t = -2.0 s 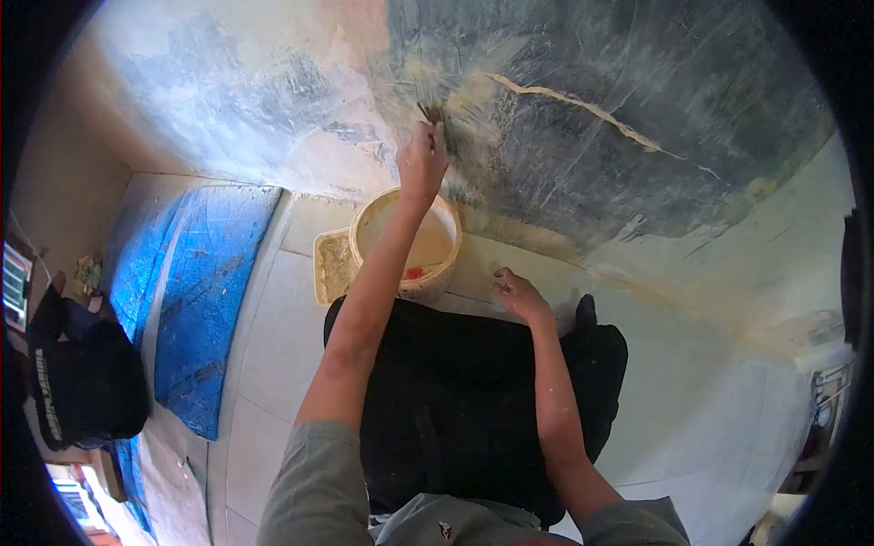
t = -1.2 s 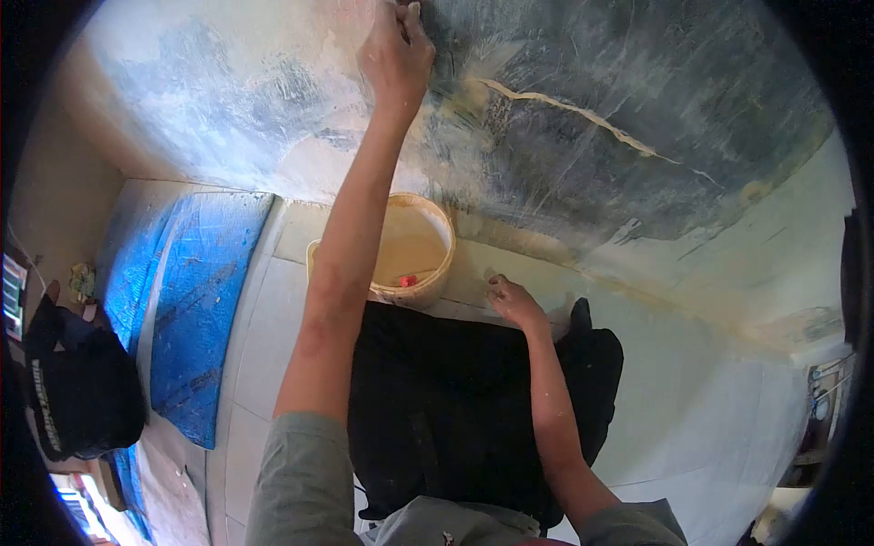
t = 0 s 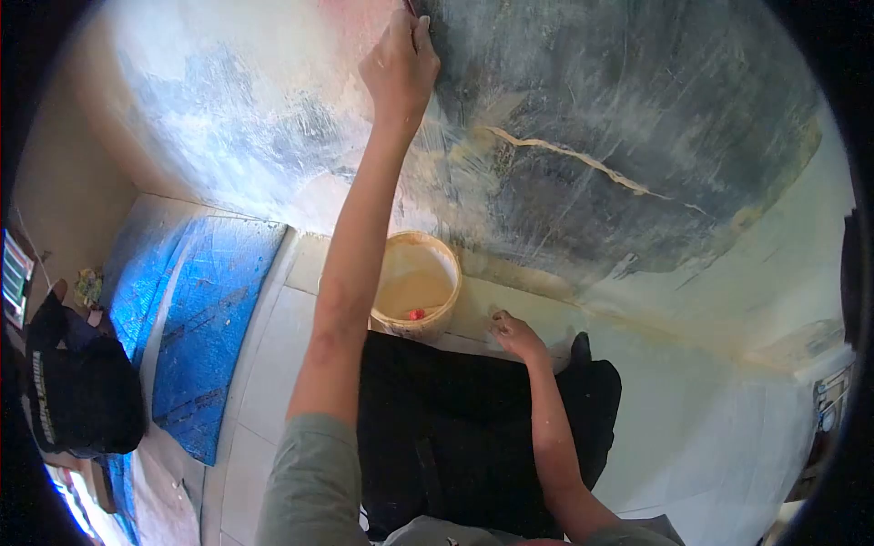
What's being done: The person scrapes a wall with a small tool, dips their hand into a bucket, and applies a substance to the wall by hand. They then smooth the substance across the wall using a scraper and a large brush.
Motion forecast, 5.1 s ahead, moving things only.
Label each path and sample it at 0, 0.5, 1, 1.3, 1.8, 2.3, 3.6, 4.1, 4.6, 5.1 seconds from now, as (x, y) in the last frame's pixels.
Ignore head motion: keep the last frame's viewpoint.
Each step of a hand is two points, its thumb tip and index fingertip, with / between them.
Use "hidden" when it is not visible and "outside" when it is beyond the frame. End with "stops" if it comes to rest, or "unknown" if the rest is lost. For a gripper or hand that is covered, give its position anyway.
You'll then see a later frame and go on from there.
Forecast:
small flat metal scraper: (411, 10) (432, 119) (434, 123) outside (396, 15) (401, 57) (390, 18) outside (401, 32) (408, 74)
left hand: (430, 29)/(418, 40) (441, 137)/(435, 140) (438, 137)/(431, 137) (410, 12)/(402, 23) (403, 35)/(396, 43) (404, 83)/(399, 79) (402, 39)/(390, 48) (393, 8)/outside (396, 56)/(399, 47) (400, 101)/(407, 87)

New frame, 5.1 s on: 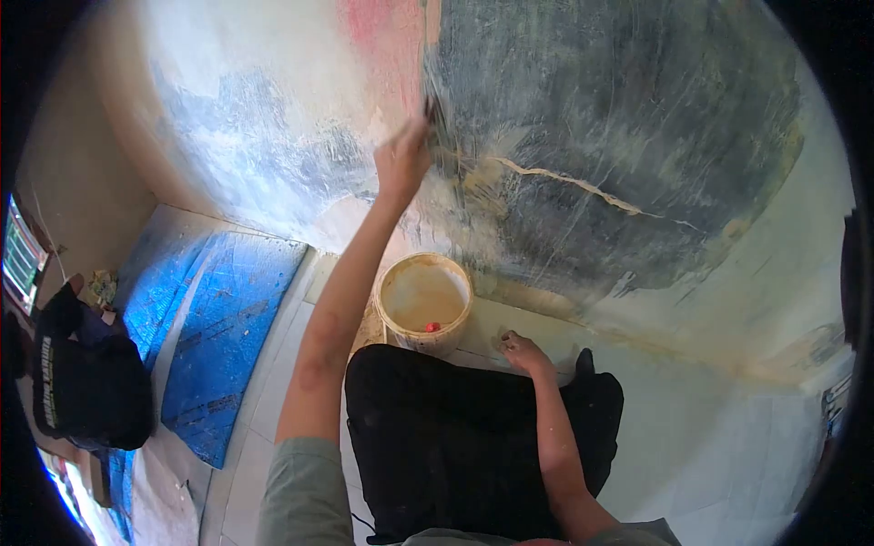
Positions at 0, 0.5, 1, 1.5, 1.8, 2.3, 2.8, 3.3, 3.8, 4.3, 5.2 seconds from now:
small flat metal scraper: (429, 111) (425, 113) (425, 47) (425, 1) (440, 15) (442, 72) (440, 67) (426, 25) (421, 23) (417, 134) (442, 205)
left hand: (421, 134)/(428, 122) (427, 135)/(428, 122) (433, 69)/(433, 62) (432, 25)/(429, 23) (438, 41)/(440, 33) (434, 93)/(438, 86) (441, 90)/(443, 85) (437, 46)/(432, 44) (429, 43)/(426, 48) (420, 140)/(418, 146) (439, 212)/(443, 210)

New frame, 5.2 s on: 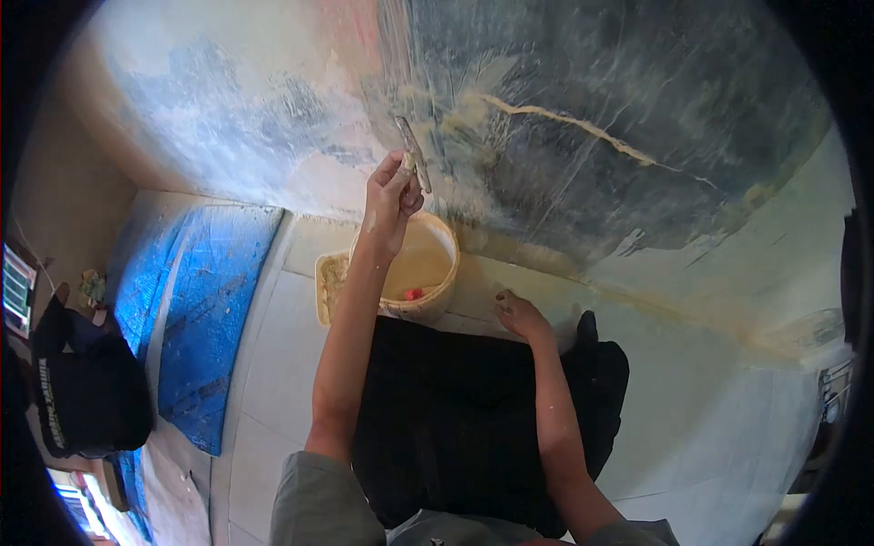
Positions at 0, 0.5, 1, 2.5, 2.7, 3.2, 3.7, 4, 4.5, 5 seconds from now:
small flat metal scraper: (414, 154) (426, 241) (401, 273) (410, 269) (409, 269) (407, 276) (416, 266) (413, 277) (406, 269) (404, 274)
left hand: (411, 163)/(416, 160) (425, 237)/(418, 239) (409, 274)/(404, 263) (405, 267)/(406, 259) (408, 269)/(407, 264) (406, 274)/(406, 268) (409, 269)/(408, 262) (407, 278)/(411, 266) (412, 267)/(406, 258) (401, 274)/(402, 266)

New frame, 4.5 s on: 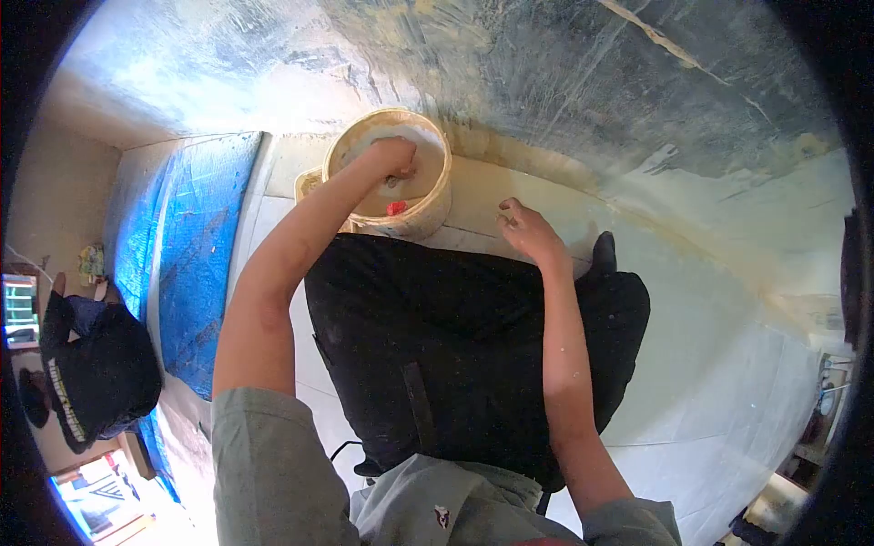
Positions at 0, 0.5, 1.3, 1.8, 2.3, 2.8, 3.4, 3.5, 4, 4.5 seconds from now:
left hand: (402, 177)/(396, 167) (391, 185)/(392, 177) (391, 183)/(388, 171) (393, 180)/(393, 169) (396, 181)/(389, 176) (407, 181)/(409, 170) (404, 187)/(399, 177) (404, 191)/(399, 178) (412, 191)/(410, 180) (404, 176)/(405, 168)

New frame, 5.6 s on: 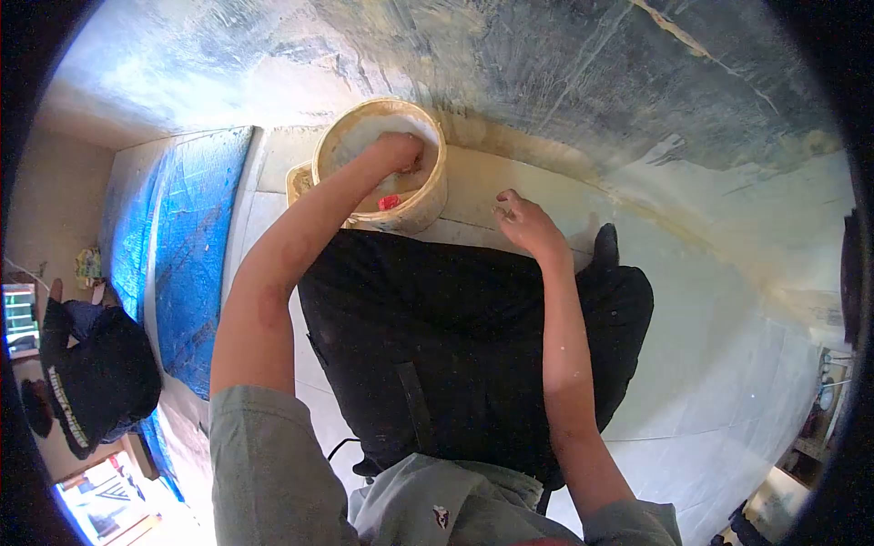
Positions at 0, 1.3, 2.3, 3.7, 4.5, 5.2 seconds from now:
left hand: (413, 166)/(410, 158) (465, 77)/(480, 79) (507, 131)/(529, 135) (494, 137)/(516, 142) (491, 142)/(508, 147) (492, 150)/(511, 154)
right hand: (496, 212)/(504, 199) (505, 147)/(506, 123) unknown

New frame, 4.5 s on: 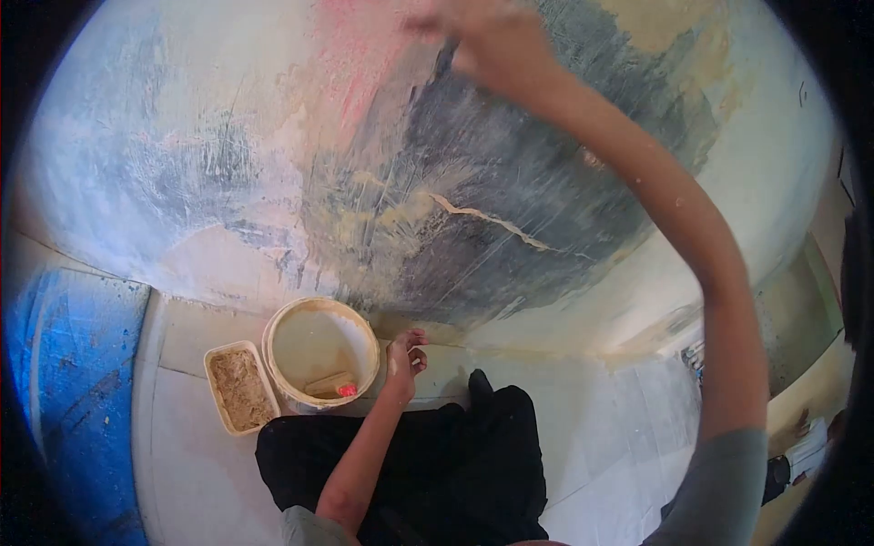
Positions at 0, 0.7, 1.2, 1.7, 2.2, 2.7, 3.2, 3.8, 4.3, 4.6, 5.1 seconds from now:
brush with dark red handle: (436, 25) hidden hidden (459, 32) (456, 56) (431, 52) (464, 29) (501, 7) (369, 167) (351, 203) (423, 114)
right hand: (457, 32)/(420, 14) outside outside (489, 17)/(461, 21) (484, 20)/(466, 34) outside outside (447, 84)/(433, 85) (396, 167)/(390, 166) (390, 191)/(374, 189) (441, 134)/(437, 128)

